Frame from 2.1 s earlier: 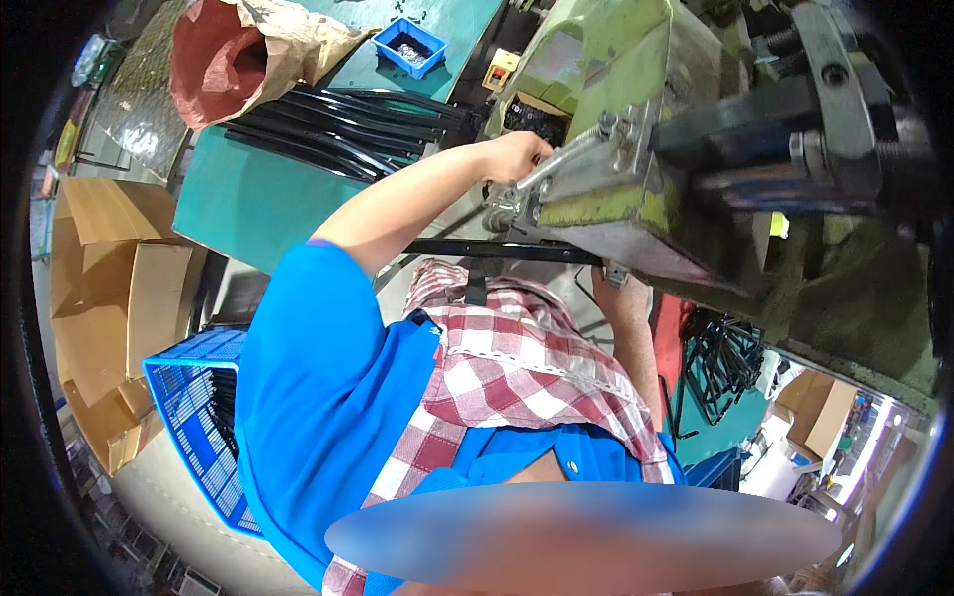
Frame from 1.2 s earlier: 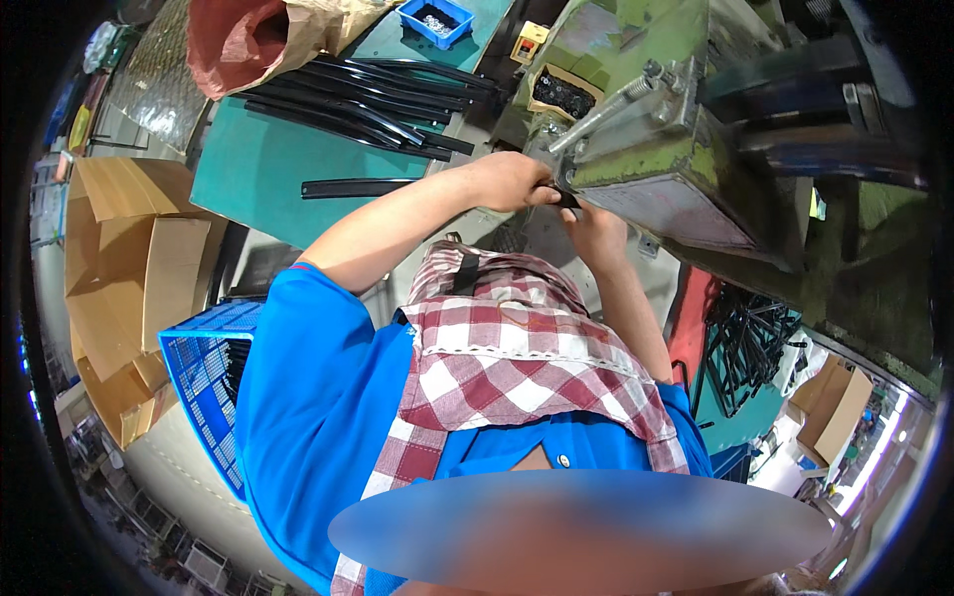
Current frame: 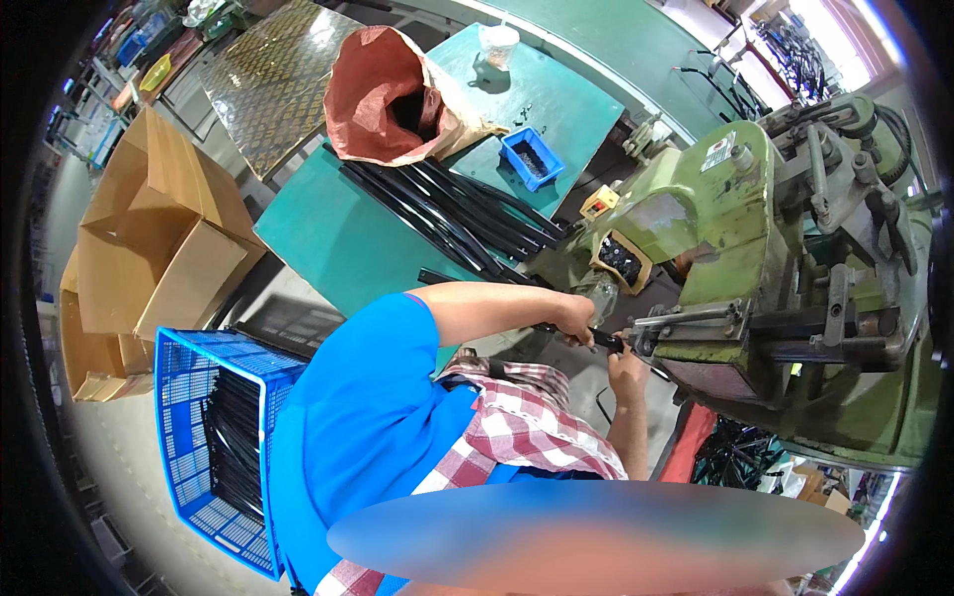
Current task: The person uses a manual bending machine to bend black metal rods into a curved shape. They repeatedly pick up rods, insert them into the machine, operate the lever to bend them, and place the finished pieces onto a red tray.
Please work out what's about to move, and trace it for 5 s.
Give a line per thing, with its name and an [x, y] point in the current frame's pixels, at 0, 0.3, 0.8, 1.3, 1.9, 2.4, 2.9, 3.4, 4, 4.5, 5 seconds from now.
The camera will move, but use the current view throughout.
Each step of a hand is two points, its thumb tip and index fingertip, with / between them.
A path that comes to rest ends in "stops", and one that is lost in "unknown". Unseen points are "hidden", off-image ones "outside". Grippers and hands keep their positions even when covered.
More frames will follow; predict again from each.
curved black metal tube: [534, 317] [538, 320] [587, 344] [602, 366] [545, 384] [521, 384] [545, 354] [532, 379] [518, 379] [530, 382] [556, 362]
U-shaped black metal bracket: hidden hidden hidden [650, 408] [657, 413] [627, 415] [615, 405] [615, 378] [609, 406] [626, 410] [652, 426]
left hand: [587, 347]/[573, 342] [576, 348]/[569, 338] [580, 359]/[573, 342] [612, 381]/[592, 381] [606, 369]/[593, 376] [578, 371]/[559, 377] [543, 363]/[520, 374] [532, 385]/[508, 386] [514, 383]/[499, 376] [567, 284]/[564, 280] [599, 262]/[597, 263]
right hand: [616, 353]/[621, 337] [613, 355]/[624, 340] [665, 398]/[690, 395] [615, 447]/[616, 446] [642, 458]/[652, 452] [637, 473]/[646, 466] [664, 471]/[660, 459] [662, 444]/[694, 415] [666, 418]/[671, 413] [663, 424]/[669, 431] [665, 447]/[669, 453]

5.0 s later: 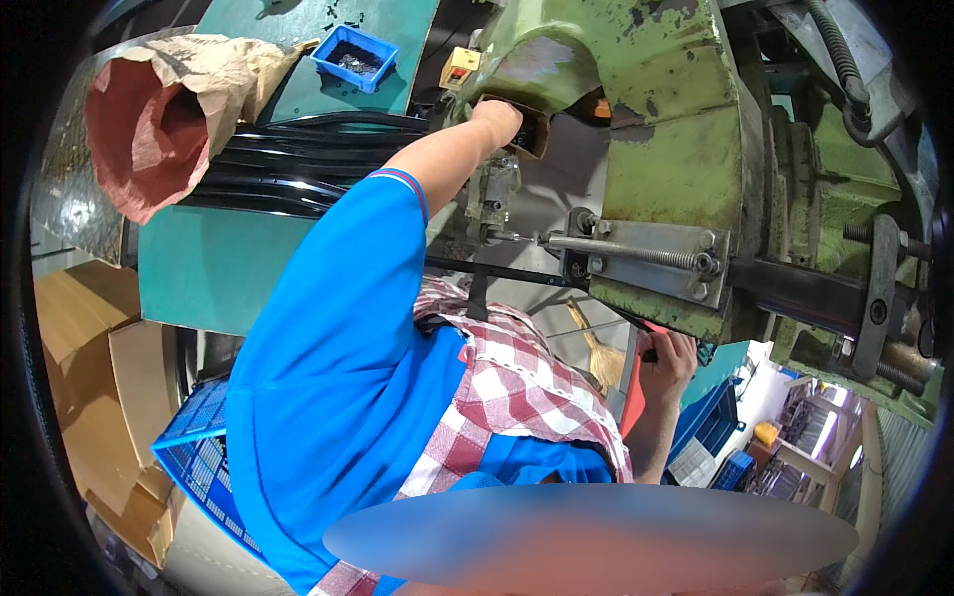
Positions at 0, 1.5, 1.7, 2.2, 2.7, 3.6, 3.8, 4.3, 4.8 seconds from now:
curved black metal tube: [499, 273] [494, 309] [485, 297] [523, 277] [471, 288] [473, 307] stops
U-shaped black metal bracket: [629, 317] [527, 241] [522, 234] [549, 241] [544, 243] [506, 241] [506, 241] hidden hidden
curved black metal tube: hidden [320, 290] [320, 290] [320, 290] [314, 238] [502, 376] [530, 360] [550, 383] [556, 371]
left hand: [506, 124]/[504, 124] [510, 241]/[497, 240] [507, 235]/[501, 233] [535, 235]/[527, 230] [339, 212]/[339, 208] [485, 281]/[484, 261] [453, 261]/[447, 243] [483, 262]/[473, 248] [482, 254]/[481, 239]
right hand: [649, 333]/[655, 340] [515, 251]/[523, 221] [513, 241]/[523, 218] [543, 244]/[551, 224] [542, 256]/[549, 240] [533, 291]/[535, 274] [572, 289]/[578, 271] [614, 256]/[609, 249] [629, 247]/[624, 239]

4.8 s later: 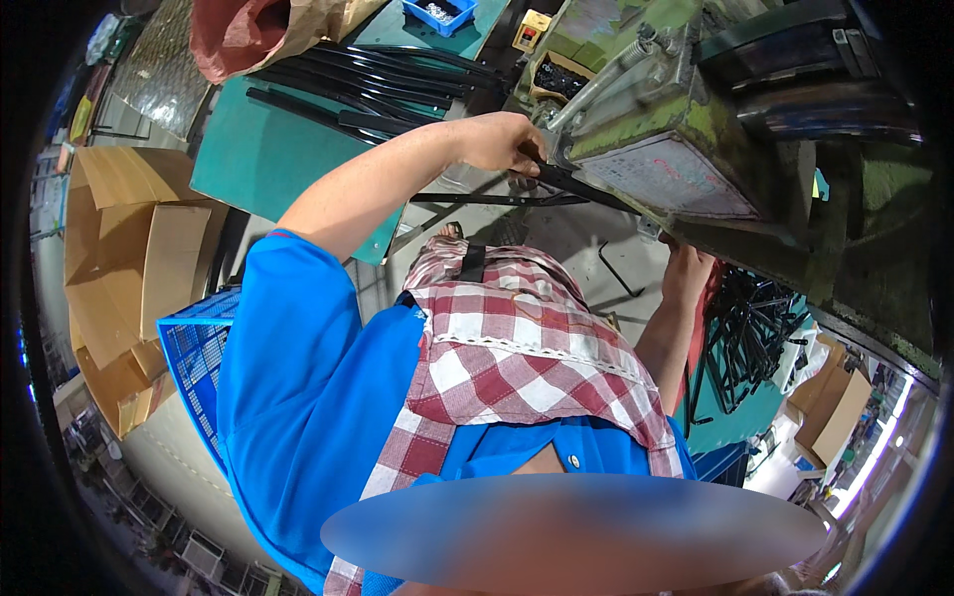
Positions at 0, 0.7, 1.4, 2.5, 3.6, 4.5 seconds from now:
curved black metal tube: [529, 162] [537, 165] [534, 162] [459, 161] [482, 158] [480, 202]
left hand: [533, 176]/[536, 165] [553, 168]/[542, 163] [549, 163]/[541, 161] [573, 102]/[573, 97] stops
right hand: [690, 225]/[687, 218] [694, 217]/[688, 212] [684, 209]/[678, 204] [577, 205]/[575, 178] [584, 225]/[592, 206] [592, 240]/[605, 215]

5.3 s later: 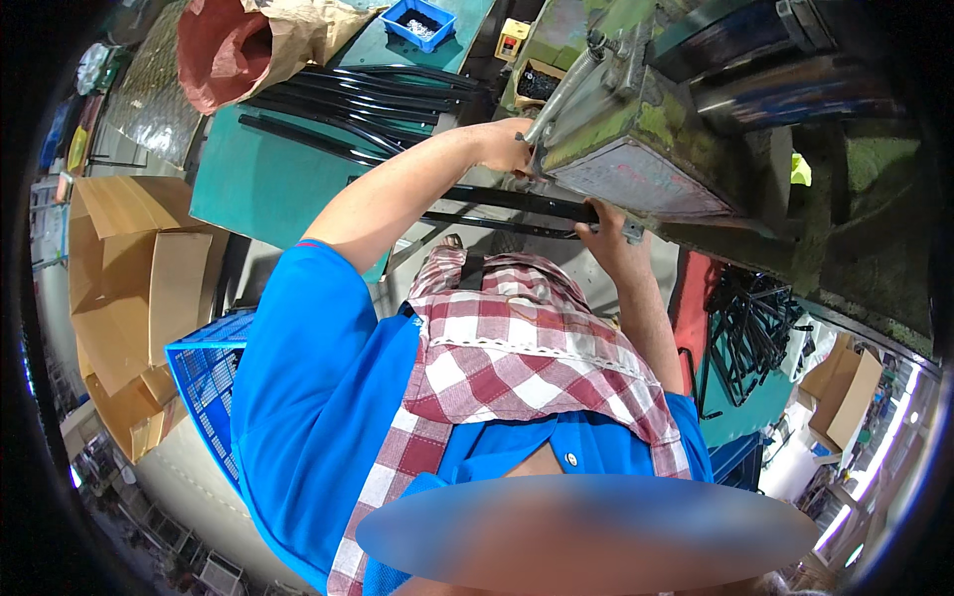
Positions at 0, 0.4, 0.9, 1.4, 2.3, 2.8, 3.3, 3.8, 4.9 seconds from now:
curved black metal tube: [499, 225] [483, 197] [503, 202] [503, 200] [503, 196] [500, 236] [629, 195] [755, 162] [815, 354]
U-shaped black metal bracket: hidden hidden hidden hidden hidden hidden [651, 204] [722, 269] [781, 376]
curved black metal tube: [484, 195] [408, 167] [421, 171] [433, 178] [523, 190] [504, 216] [595, 276] [631, 319] [821, 381]
left hand: [540, 173]/[549, 160] [549, 178]/[546, 164] [553, 187]/[537, 176] [567, 196]/[548, 176] [565, 218]/[559, 183] [565, 215]/[556, 219] [573, 295]/[570, 298] [604, 312]/[610, 296] [571, 258]/[582, 246]
right hand: [584, 229]/[590, 204] [555, 193]/[568, 169] [562, 195]/[579, 172] [572, 196]/[582, 175] [607, 195]/[619, 170] [616, 208]/[628, 183] [668, 256]/[677, 258] [708, 350]/[719, 369] [719, 327]/[727, 323]

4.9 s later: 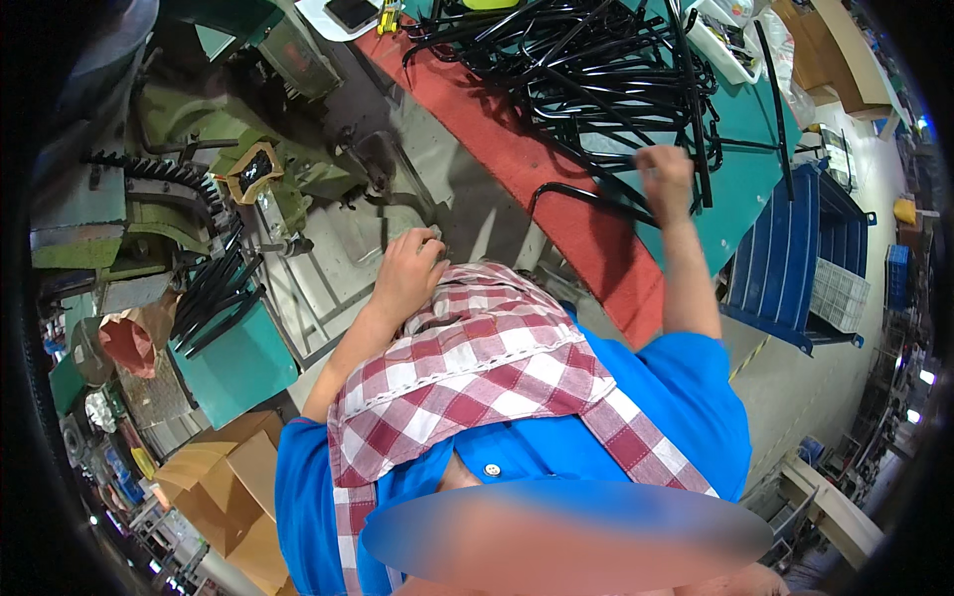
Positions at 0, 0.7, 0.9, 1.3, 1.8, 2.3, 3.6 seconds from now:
U-shaped black metal bracket: hidden [530, 131] [504, 128] [505, 204] [476, 242] [466, 217] [442, 235]
left hand: [444, 267]/[441, 251] [435, 272]/[425, 258] [392, 265]/[388, 262] [336, 129]/[340, 124] [348, 120]/[351, 119] [347, 133]/[350, 128] [379, 245]/[379, 246]
right hand: [638, 165]/[642, 155] [544, 124]/[526, 97] [525, 116]/[497, 83] [523, 194]/[496, 178] [525, 234]/[509, 218] [483, 221]/[471, 209] [475, 211]/[477, 207]

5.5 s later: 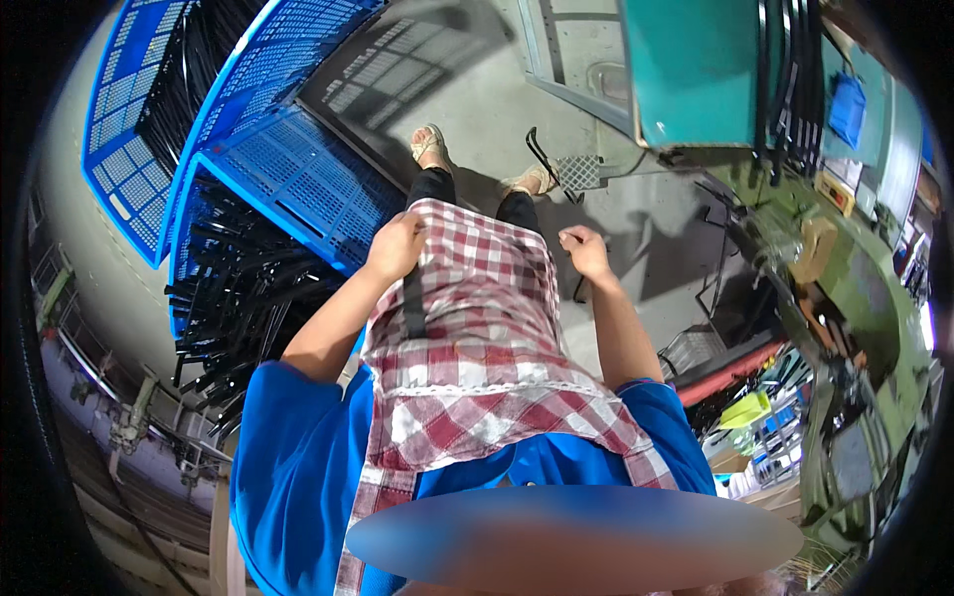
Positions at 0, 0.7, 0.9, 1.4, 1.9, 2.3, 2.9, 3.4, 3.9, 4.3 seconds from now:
U-shaped black metal bracket: [543, 158] [589, 181] [589, 184] [584, 187] [561, 246] [688, 426] [813, 488] [829, 449] [821, 429] [835, 470]
curved black metal tube: [762, 82] [762, 82] [762, 82] [762, 82] [762, 82] [762, 82] [762, 82] [762, 82] outside [736, 108]
left hand: [426, 235]/[422, 225] [428, 366]/[406, 333] [420, 381]/[395, 349] [423, 381]/[396, 348] [439, 335]/[421, 304] [514, 333]/[514, 301] [826, 497]/[822, 490] [847, 470]/[851, 453] [892, 155]/[893, 155] [878, 349]/[889, 347]
right hand: [565, 236]/[563, 234] [585, 209]/[587, 204] [580, 209]/[584, 200] [562, 208]/[564, 205] [571, 260]/[587, 222] [680, 449]/[690, 428] [812, 510]/[810, 495] [820, 444]/[806, 436] [818, 436]/[805, 432] [811, 483]/[825, 486]

